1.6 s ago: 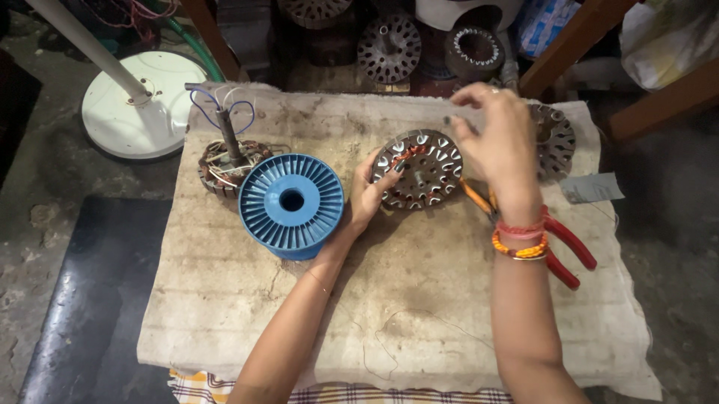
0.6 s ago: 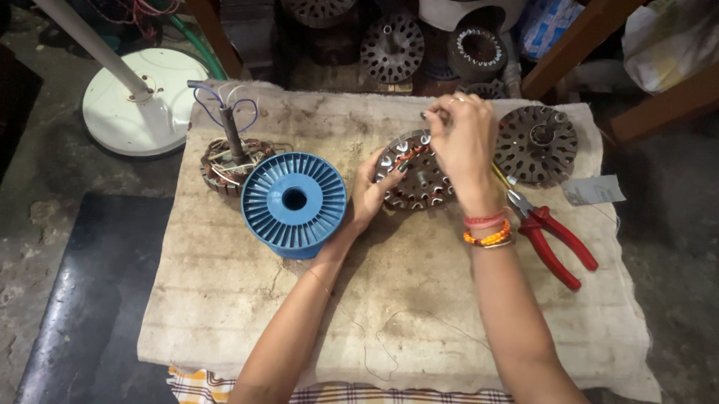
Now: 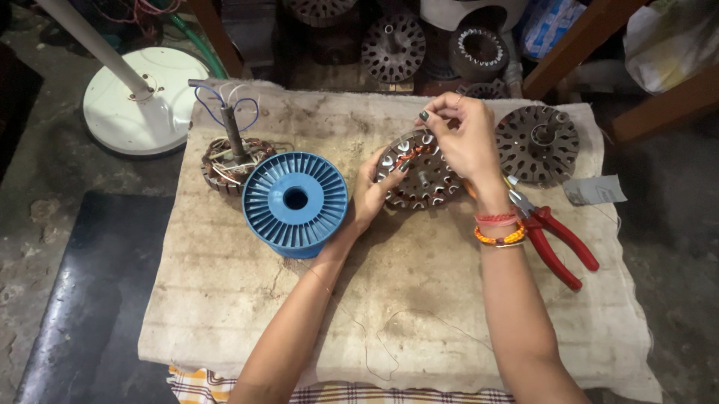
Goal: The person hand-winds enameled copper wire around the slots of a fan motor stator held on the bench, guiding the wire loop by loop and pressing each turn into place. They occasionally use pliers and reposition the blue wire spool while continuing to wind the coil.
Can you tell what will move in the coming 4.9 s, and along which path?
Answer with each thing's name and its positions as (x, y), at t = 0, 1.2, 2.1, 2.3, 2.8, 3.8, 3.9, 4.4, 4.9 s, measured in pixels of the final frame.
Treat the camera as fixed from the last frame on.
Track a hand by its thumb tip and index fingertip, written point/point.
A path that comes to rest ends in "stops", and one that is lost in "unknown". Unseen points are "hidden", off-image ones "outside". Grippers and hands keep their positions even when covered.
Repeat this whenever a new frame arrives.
right hand: (425, 116)/(420, 115) (484, 123)/(489, 104) (454, 140)/(455, 133) (450, 129)/(448, 123) (414, 115)/(414, 110) (449, 99)/(444, 98) (451, 115)/(447, 116) (478, 141)/(476, 133) (435, 155)/(441, 122)

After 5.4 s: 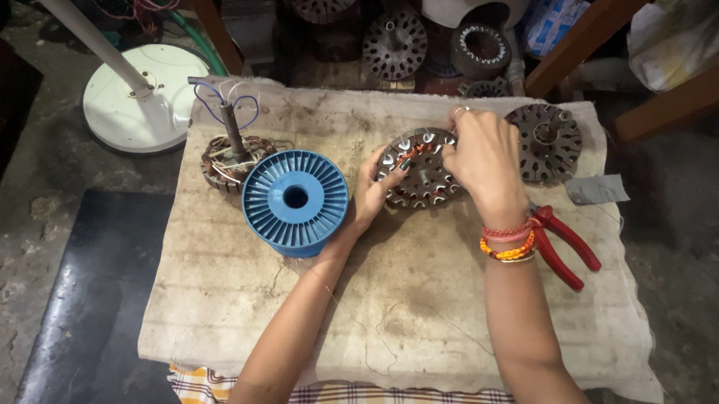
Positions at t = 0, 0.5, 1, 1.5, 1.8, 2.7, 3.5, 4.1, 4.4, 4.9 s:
right hand: (455, 145)/(456, 122) (457, 137)/(451, 130) (448, 129)/(449, 124) (424, 112)/(428, 109) (408, 121)/(407, 117) (495, 140)/(486, 140) (444, 156)/(455, 128) (455, 130)/(450, 125) (452, 117)/(453, 111) (417, 113)/(417, 107)

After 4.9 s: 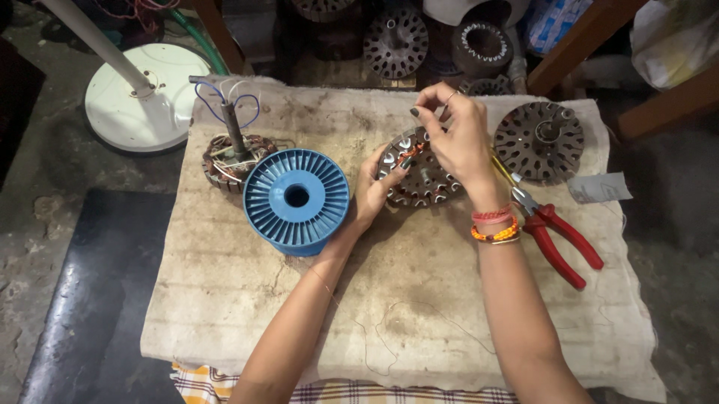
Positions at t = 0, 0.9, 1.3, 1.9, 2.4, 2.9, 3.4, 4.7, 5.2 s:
right hand: (419, 111)/(419, 106) (473, 130)/(472, 128) (471, 113)/(470, 101) (452, 152)/(455, 143) (448, 127)/(449, 124) (447, 119)/(449, 112) (419, 106)/(417, 106) (462, 110)/(475, 93) (442, 145)/(449, 122)

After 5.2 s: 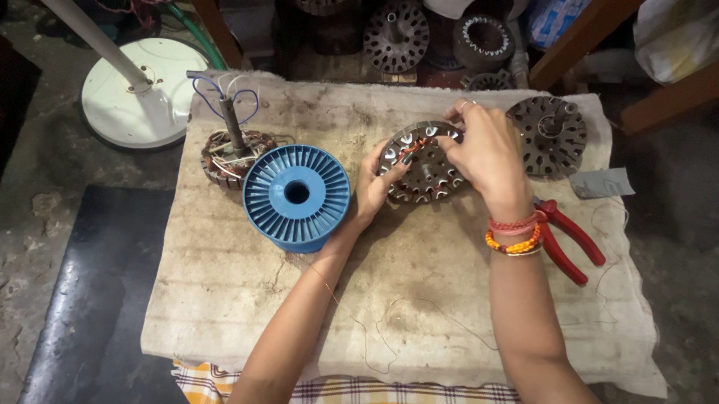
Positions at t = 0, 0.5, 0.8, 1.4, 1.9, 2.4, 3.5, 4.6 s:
right hand: (442, 141)/(450, 117) (465, 132)/(459, 128) (460, 125)/(454, 122) (451, 112)/(452, 107) (417, 107)/(419, 106) (425, 111)/(426, 109) (482, 86)/(475, 81) (450, 119)/(454, 106)

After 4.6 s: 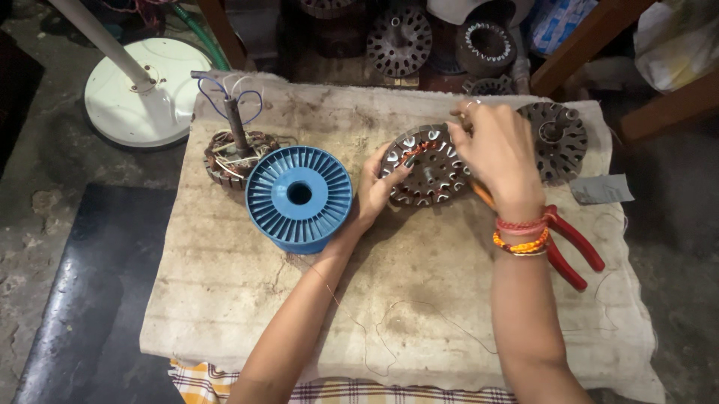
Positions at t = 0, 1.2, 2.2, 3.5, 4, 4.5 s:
left hand: (411, 167)/(411, 143) (410, 168)/(410, 146) (408, 168)/(409, 145) (405, 165)/(390, 135) (402, 173)/(383, 133) (410, 158)/(386, 119)
right hand: (452, 123)/(456, 111) (443, 115)/(442, 110) (429, 123)/(420, 121) (486, 128)/(491, 102) (385, 123)/(392, 126) (386, 115)/(391, 120)

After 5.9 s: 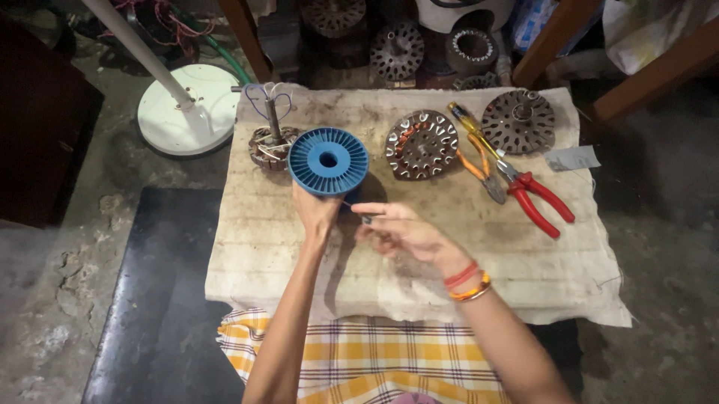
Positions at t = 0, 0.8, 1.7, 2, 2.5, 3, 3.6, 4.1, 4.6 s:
blue spool of copper wire: (328, 166) (341, 139) (316, 147) (343, 148) (345, 163) (345, 161) (336, 166) (366, 190) (336, 160)
left hand: (348, 178)/(319, 160) (341, 152)/(333, 137) (290, 157)/(319, 132) (354, 165)/(340, 150) (315, 170)/(350, 153) (358, 180)/(346, 164) (355, 187)/(345, 172) (350, 188)/(354, 175) (318, 165)/(334, 149)
right hand: (372, 223)/(356, 208) (388, 194)/(409, 158) (388, 184)/(400, 176) (376, 200)/(381, 200) (403, 169)/(420, 163) (389, 203)/(398, 193) (381, 211)/(402, 200) (412, 165)/(433, 164) (392, 195)/(397, 187)

